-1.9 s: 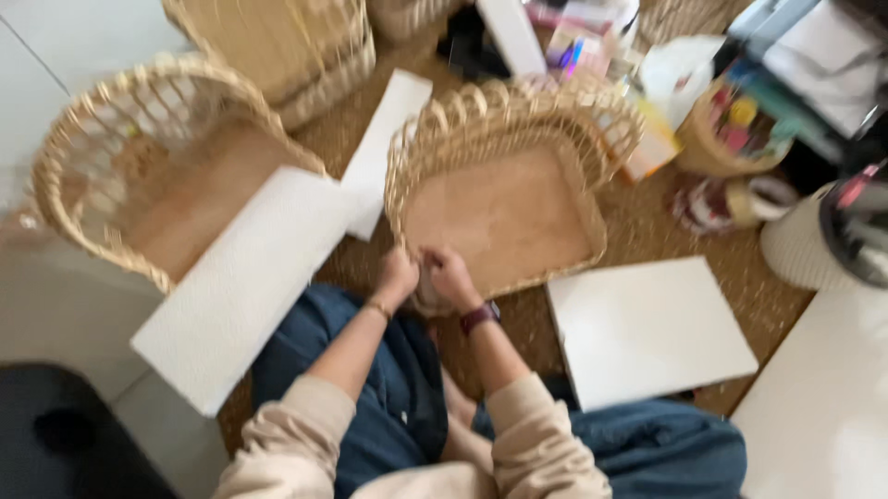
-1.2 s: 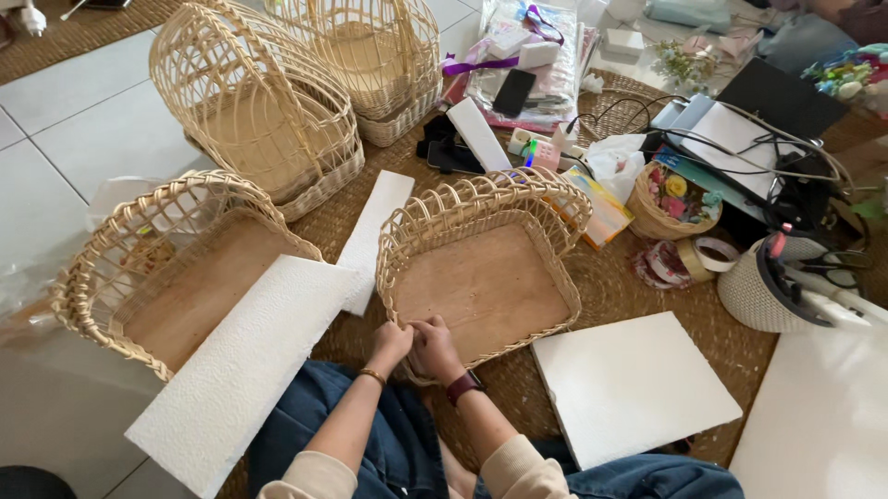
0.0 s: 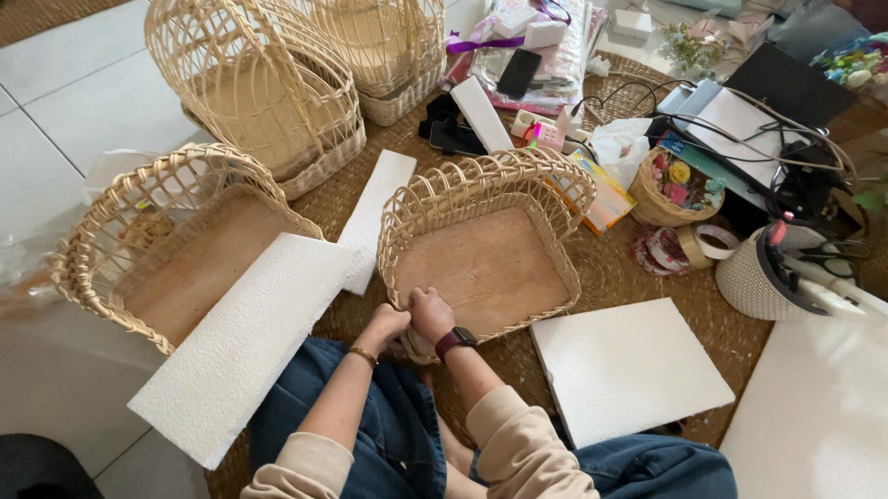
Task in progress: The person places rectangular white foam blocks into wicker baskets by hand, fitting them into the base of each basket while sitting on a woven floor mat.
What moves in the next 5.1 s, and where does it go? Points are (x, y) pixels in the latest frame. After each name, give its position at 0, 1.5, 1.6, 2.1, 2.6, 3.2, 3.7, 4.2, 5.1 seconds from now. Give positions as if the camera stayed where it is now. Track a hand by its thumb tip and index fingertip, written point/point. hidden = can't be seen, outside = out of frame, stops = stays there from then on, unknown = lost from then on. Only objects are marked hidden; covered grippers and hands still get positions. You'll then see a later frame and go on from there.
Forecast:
wicker basket with arched back: (480, 255) (484, 259) (484, 258) (482, 259) (484, 257) (483, 255) (484, 253) (484, 252) (501, 212)
left hand: (417, 318)/(408, 325) (411, 325)/(407, 328) (407, 325)/(405, 327) (406, 317)/(403, 324) (412, 318)/(406, 324) (416, 327)/(408, 328) (422, 328)/(414, 330) (416, 330)/(414, 323) (425, 303)/(421, 313)
right hand: (405, 311)/(409, 308) (405, 302)/(412, 275) (411, 306)/(410, 281) (416, 316)/(407, 302) (476, 296)/(495, 275) (515, 290)/(515, 282) (503, 332)/(504, 352) (504, 323)/(495, 334) (507, 308)/(521, 330)

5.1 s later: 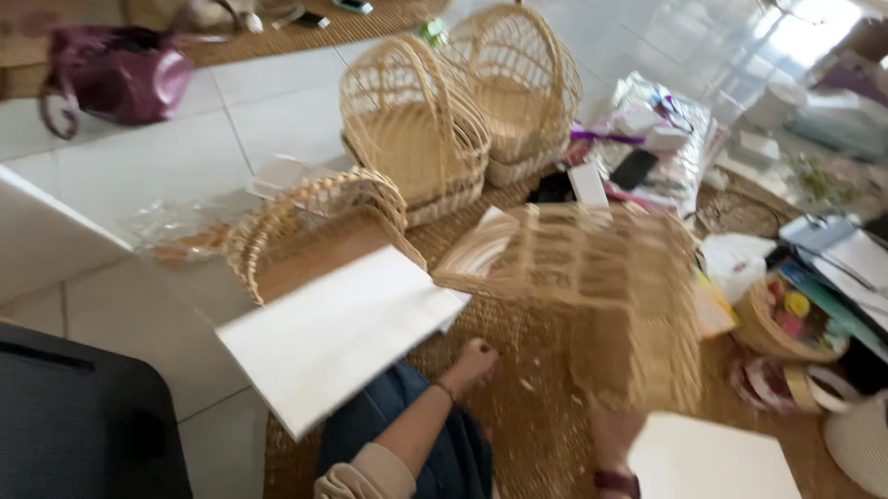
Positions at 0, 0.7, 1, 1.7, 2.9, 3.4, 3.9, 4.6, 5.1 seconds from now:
wicker basket with arched back: (604, 291) (635, 269) (708, 289) (649, 343) hidden (626, 316) (761, 302) (591, 286) (581, 271)
left hand: (500, 356)/(495, 365) (498, 365)/(494, 363) (500, 366)/(495, 366) (494, 377)/(489, 378) (510, 421)/(507, 455) outside/(508, 457) (493, 498)/(492, 456) outside/(477, 472) unknown
right hand: (588, 387)/(598, 413) (616, 359)/(686, 360) (653, 384)/(725, 392) (692, 430)/(703, 440) unknown

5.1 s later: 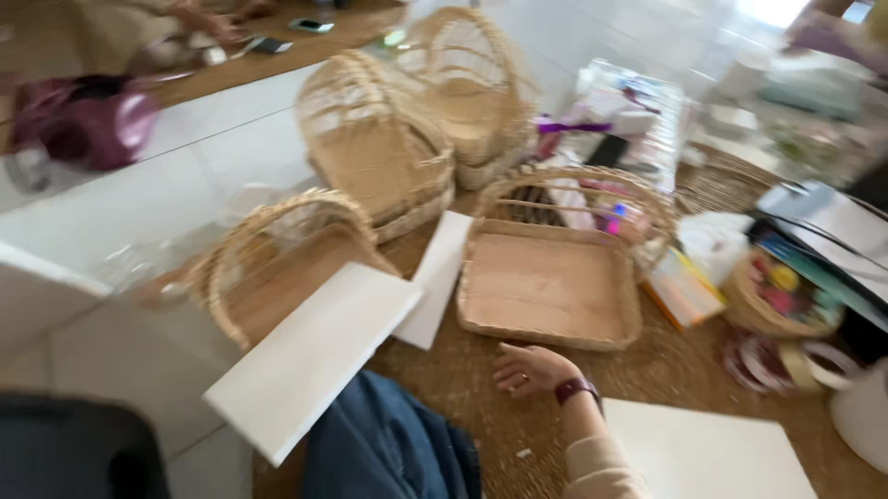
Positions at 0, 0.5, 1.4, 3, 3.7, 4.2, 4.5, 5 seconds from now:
longer white foam sheet: (316, 356) (316, 356) (318, 349) (616, 451) (558, 437) (597, 410) (594, 407) (633, 412)
shorter white foam sheet: (708, 455) (708, 455) (717, 482) (539, 390) (608, 373) (635, 371) (615, 365) (552, 376)
right hand: (508, 345)/(499, 372) (579, 374)/(584, 376) outside (733, 490)/(727, 478) (653, 463)/(659, 452) (687, 469)/(711, 439) (674, 457)/(692, 439) (768, 474)/(768, 462)

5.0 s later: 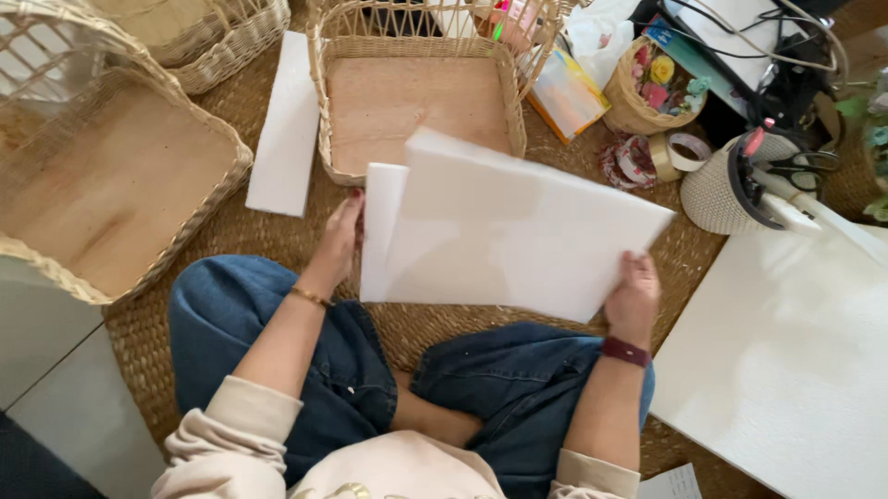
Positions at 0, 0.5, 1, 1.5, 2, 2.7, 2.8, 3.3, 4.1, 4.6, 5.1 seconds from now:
longer white foam sheet: (520, 236) (649, 119) (536, 151) (561, 212) (508, 252) (497, 239) (490, 237) (494, 245) stops
shorter white foam sheet: (384, 229) (457, 125) (401, 135) (491, 106) (504, 226) (500, 212) stops
left hand: (376, 198)/(383, 199) (391, 232)/(381, 203) (403, 249)/(400, 229) (424, 278)/(431, 255) (343, 208)/(350, 178) (355, 218)/(368, 201) (351, 207)/(373, 191) (367, 209)/(384, 192) (376, 218)/(375, 185) (389, 221)/(378, 188) (382, 218)/(378, 189)
right hand: (631, 260)/(631, 251) (605, 276)/(620, 258) (500, 291)/(513, 267) (526, 291)/(527, 287) (579, 294)/(602, 264) (584, 284)/(617, 250) (588, 286)/(619, 254) (623, 273)/(623, 251) (609, 265)/(621, 250) (619, 263)/(626, 252) (618, 266)/(626, 254)

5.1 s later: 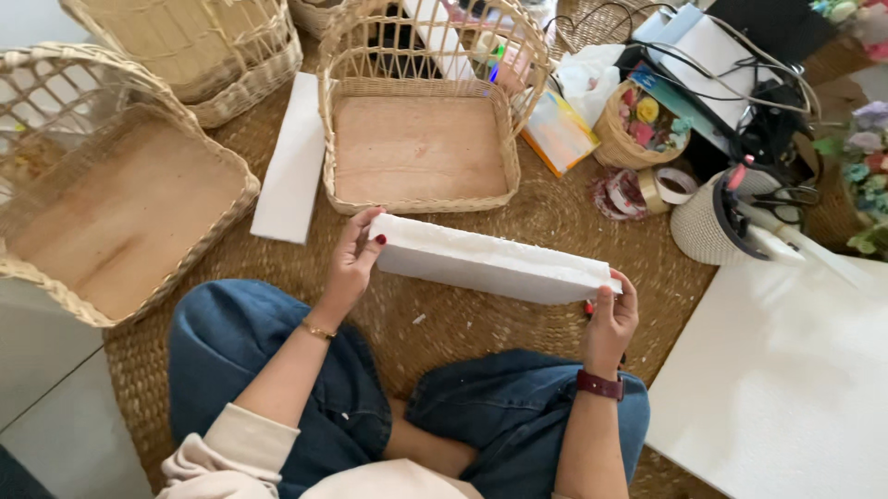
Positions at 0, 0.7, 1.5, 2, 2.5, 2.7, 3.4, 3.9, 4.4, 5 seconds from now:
longer white foam sheet: (493, 269) (490, 271) (477, 227) (484, 261) (449, 288) (450, 287) (459, 287) (462, 280) stops
shorter white foam sheet: (495, 244) (491, 245) (403, 137) (502, 205) hidden hidden hidden hidden hidden hidden
left hand: (382, 244)/(379, 216) (382, 249)/(381, 221) (364, 262)/(364, 227) (399, 286)/(395, 249) (396, 289)/(367, 275) (396, 291)/(370, 278) (397, 284)/(381, 275) (395, 273)/(385, 258) (393, 270)/(384, 260) (392, 270)/(381, 265)
right hand: (611, 295)/(619, 283) (582, 302)/(615, 261) (598, 353)/(602, 326) (569, 296)/(629, 272) (508, 297)/(546, 276) (512, 299)/(544, 281) (522, 298)/(551, 282) (526, 293)/(550, 276) (532, 290)/(553, 273) (534, 287)/(553, 270)

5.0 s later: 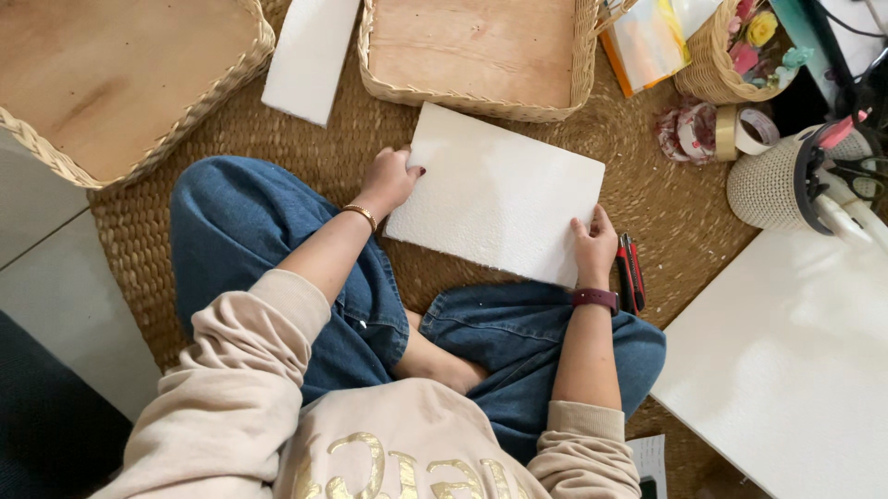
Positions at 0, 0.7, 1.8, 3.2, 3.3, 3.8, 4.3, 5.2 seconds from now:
longer white foam sheet: (497, 194) (495, 197) (516, 193) (528, 189) (530, 187) (528, 173) (490, 189) (487, 198)
shorter white foam sheet: hidden hidden (530, 114) (536, 167) (539, 158) hidden hidden hidden
left hand: (427, 174)/(414, 166) (430, 173)/(419, 164) (422, 181)/(408, 149) (410, 174)/(411, 144) (416, 174)/(413, 137) (466, 157)/(445, 74) (436, 140)/(411, 106) (422, 144)/(405, 122)
right hand: (573, 219)/(597, 202) (572, 222)/(597, 205) (609, 250)/(636, 224) (588, 247)/(604, 223) (590, 242)/(612, 218) (608, 219)/(630, 199) (580, 224)/(592, 209) (580, 231)/(590, 217)

